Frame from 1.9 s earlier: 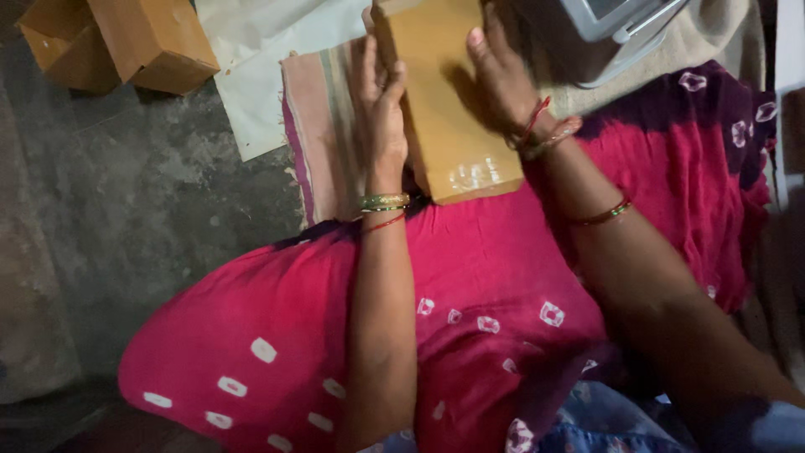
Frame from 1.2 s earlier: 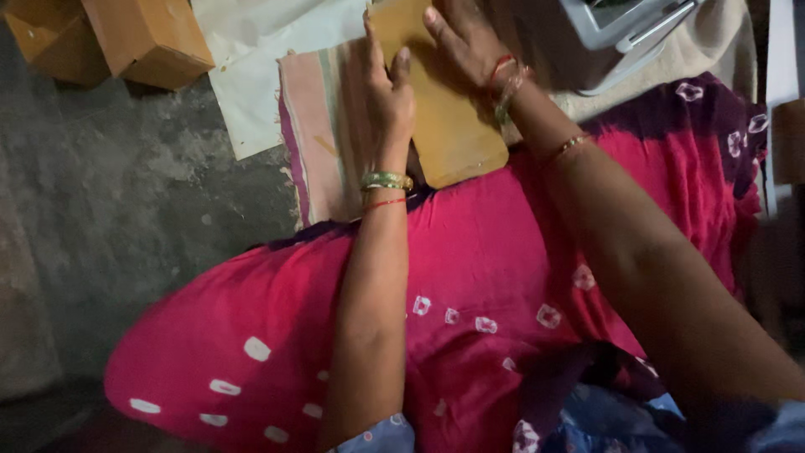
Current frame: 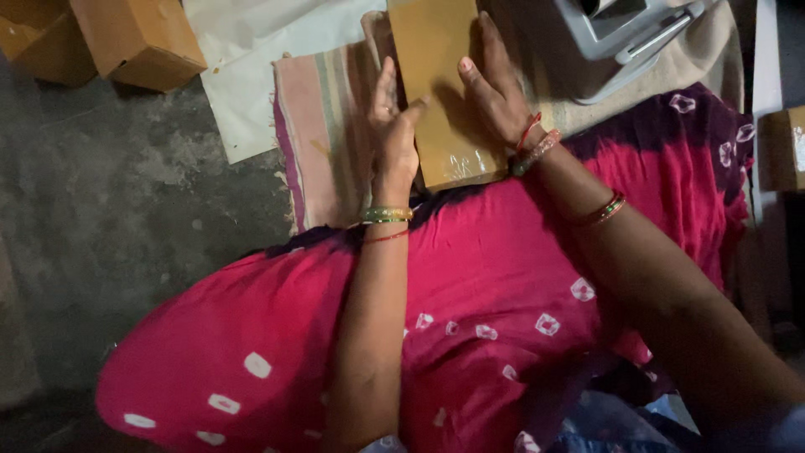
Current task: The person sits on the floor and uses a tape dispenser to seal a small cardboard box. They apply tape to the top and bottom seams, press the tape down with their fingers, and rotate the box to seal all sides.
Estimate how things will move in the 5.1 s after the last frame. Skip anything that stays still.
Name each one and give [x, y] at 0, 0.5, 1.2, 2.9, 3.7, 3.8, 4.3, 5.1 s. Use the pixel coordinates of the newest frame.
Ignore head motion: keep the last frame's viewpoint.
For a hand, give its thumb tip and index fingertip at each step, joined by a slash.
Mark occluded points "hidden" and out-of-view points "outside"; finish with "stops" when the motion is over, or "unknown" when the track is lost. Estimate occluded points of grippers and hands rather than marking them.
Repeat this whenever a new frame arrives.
small brown cardboard box: [447, 86] [444, 85] [457, 95] [469, 106] stops
grey tape dispenser: [614, 38] [614, 38] [614, 38] [614, 38] [626, 16] [623, 17] [620, 24] [620, 24]
left hand: [430, 96]/[398, 54] [419, 47]/[374, 4] [402, 16]/[401, 12] [449, 47]/[432, 32] stops
right hand: [468, 63]/[487, 14] [466, 17]/outside [504, 4]/[495, 23] unknown

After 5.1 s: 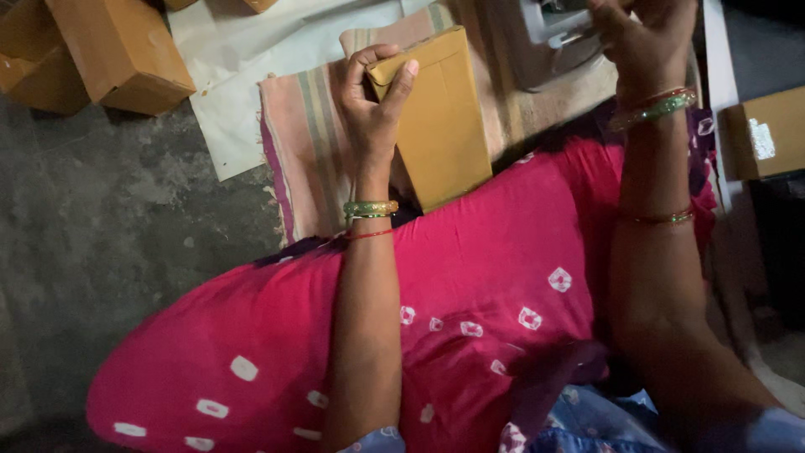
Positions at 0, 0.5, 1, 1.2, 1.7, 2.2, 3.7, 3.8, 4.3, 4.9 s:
strip of clear tape: hidden hidden hidden hidden hidden hidden [437, 77] [437, 60] [442, 60] hidden
left hand: [411, 66]/[395, 54] [411, 66]/[394, 53] [412, 65]/[401, 51] [411, 67]/[401, 53] [413, 70]/[403, 56] [416, 70]/[405, 57] [415, 76]/[412, 58] [415, 76]/[412, 58] [435, 80]/[418, 61] [426, 72]/[420, 67]
right hand: [598, 3]/[606, 3] [630, 22]/[646, 33] [594, 40]/[612, 38] [599, 45]/[612, 43] [596, 44]/[608, 38] [612, 39]/[613, 42] [443, 96]/[445, 95] [444, 92]/[448, 92] [449, 75]/[467, 79] [445, 63]/[475, 23]

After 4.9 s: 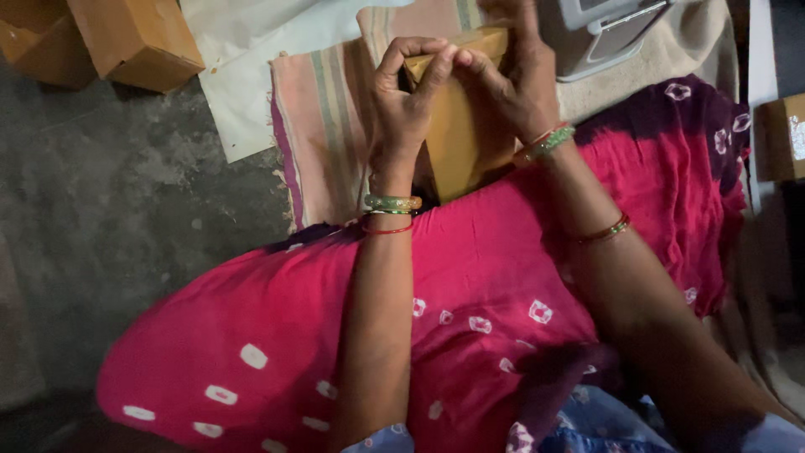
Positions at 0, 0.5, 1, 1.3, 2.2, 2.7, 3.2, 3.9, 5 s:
small brown cardboard box: [465, 116] [469, 114] [423, 86] [441, 94] [462, 84] [478, 85] [484, 78] [481, 83] [477, 85]
left hand: [447, 56]/[440, 51] [462, 73]/[442, 47] [365, 52]/[342, 34] [356, 82]/[353, 56] [415, 55]/[351, 16] [424, 53]/[435, 44] [449, 64]/[431, 30] [472, 57]/[445, 41] [467, 55]/[441, 37]
right hand: [467, 47]/[501, 5] [464, 70]/[489, 13] [478, 86]/[477, 17] [494, 133]/[474, 46] [474, 44]/outside [525, 21]/[529, 7] [538, 37]/[526, 13] outside [660, 7]/[660, 18]

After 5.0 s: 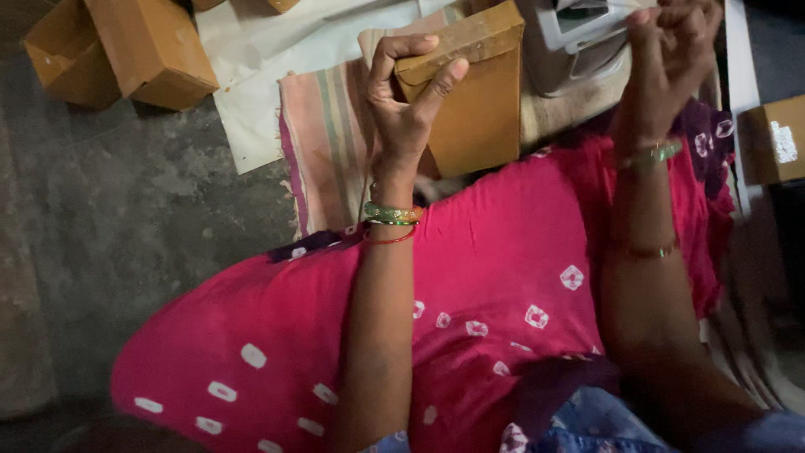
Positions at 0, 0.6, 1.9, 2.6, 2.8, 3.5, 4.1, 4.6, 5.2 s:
small brown cardboard box: [468, 93] [468, 99] [477, 113] [482, 119] [454, 104] [422, 94] [428, 118] [447, 105] [444, 105]
left hand: [457, 65]/[433, 50] [454, 71]/[434, 54] [461, 85]/[448, 78] [474, 90]/[464, 66] [421, 73]/[407, 55] [356, 80]/[348, 79] [395, 85]/[349, 83] [436, 48]/[405, 10] [425, 54]/[374, 20]
right hand: [643, 18]/[644, 28] [640, 56]/[644, 51] [481, 85]/[535, 22] [498, 57]/[490, 46] [488, 66]/[474, 23] [385, 137]/[414, 64] [456, 167]/[452, 72] [453, 110]/[467, 54] [454, 109]/[472, 49]

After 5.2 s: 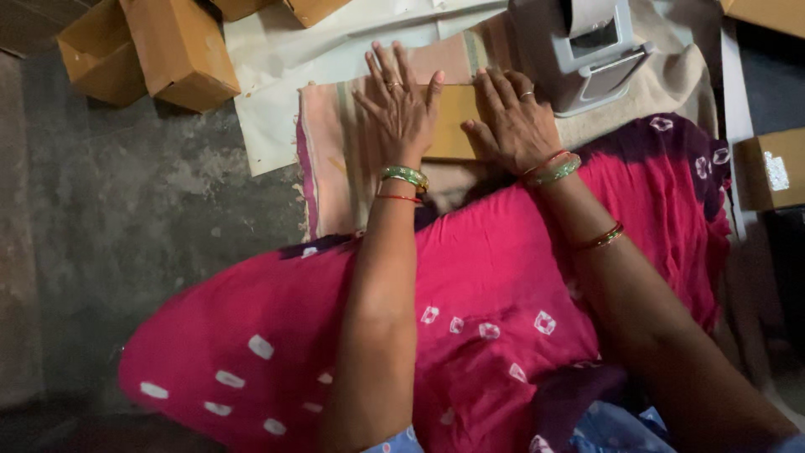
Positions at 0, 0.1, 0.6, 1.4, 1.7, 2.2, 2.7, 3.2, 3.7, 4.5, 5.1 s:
small brown cardboard box: [458, 122] [459, 124] [456, 119] [460, 111] [465, 106] [463, 111] [459, 104] [461, 77] [464, 120] [463, 126] [464, 95]
left hand: [440, 75]/[394, 42] [431, 82]/[376, 63] [392, 103]/[393, 110] [423, 90]/[395, 66] [444, 80]/[420, 44] [445, 68]/[414, 34] [403, 94]/[386, 98] [368, 110]/[372, 85] [454, 93]/[433, 63] [402, 92]/[391, 107] [334, 108]/[383, 78]
right hand: [468, 124]/[487, 70] [469, 123]/[490, 69] [497, 99]/[516, 66] [467, 107]/[465, 68] [451, 98]/[449, 59] [452, 82]/[464, 50] [476, 106]/[514, 54] [528, 91]/[528, 50] [462, 133]/[456, 92] [497, 111]/[525, 63] [543, 81]/[532, 40]

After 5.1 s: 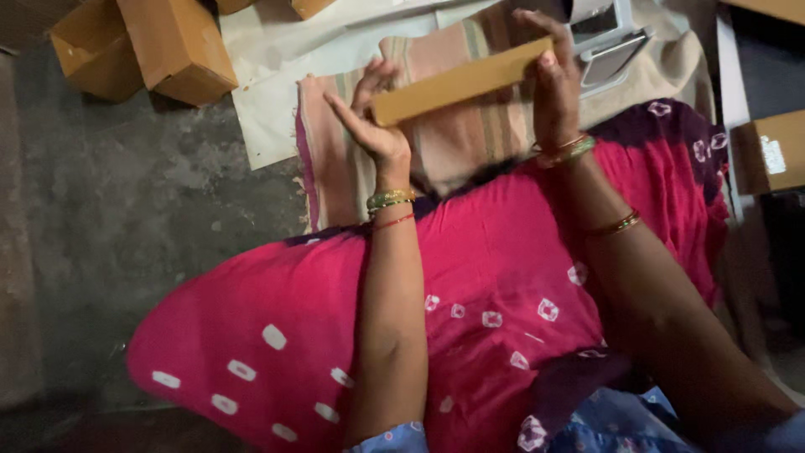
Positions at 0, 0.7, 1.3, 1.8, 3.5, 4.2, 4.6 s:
small brown cardboard box: [463, 83] [450, 110] [448, 106] [461, 87] hidden hidden hidden
left hand: [332, 99]/[381, 68] [431, 80]/[386, 64] [418, 76]/[353, 80] [365, 73]/[385, 75] [447, 86]/[449, 86] [395, 85]/[390, 83] [410, 89]/[405, 84]
right hand: [542, 68]/[530, 27] [453, 95]/[466, 42] [454, 92]/[479, 31] [529, 78]/[545, 28] unknown

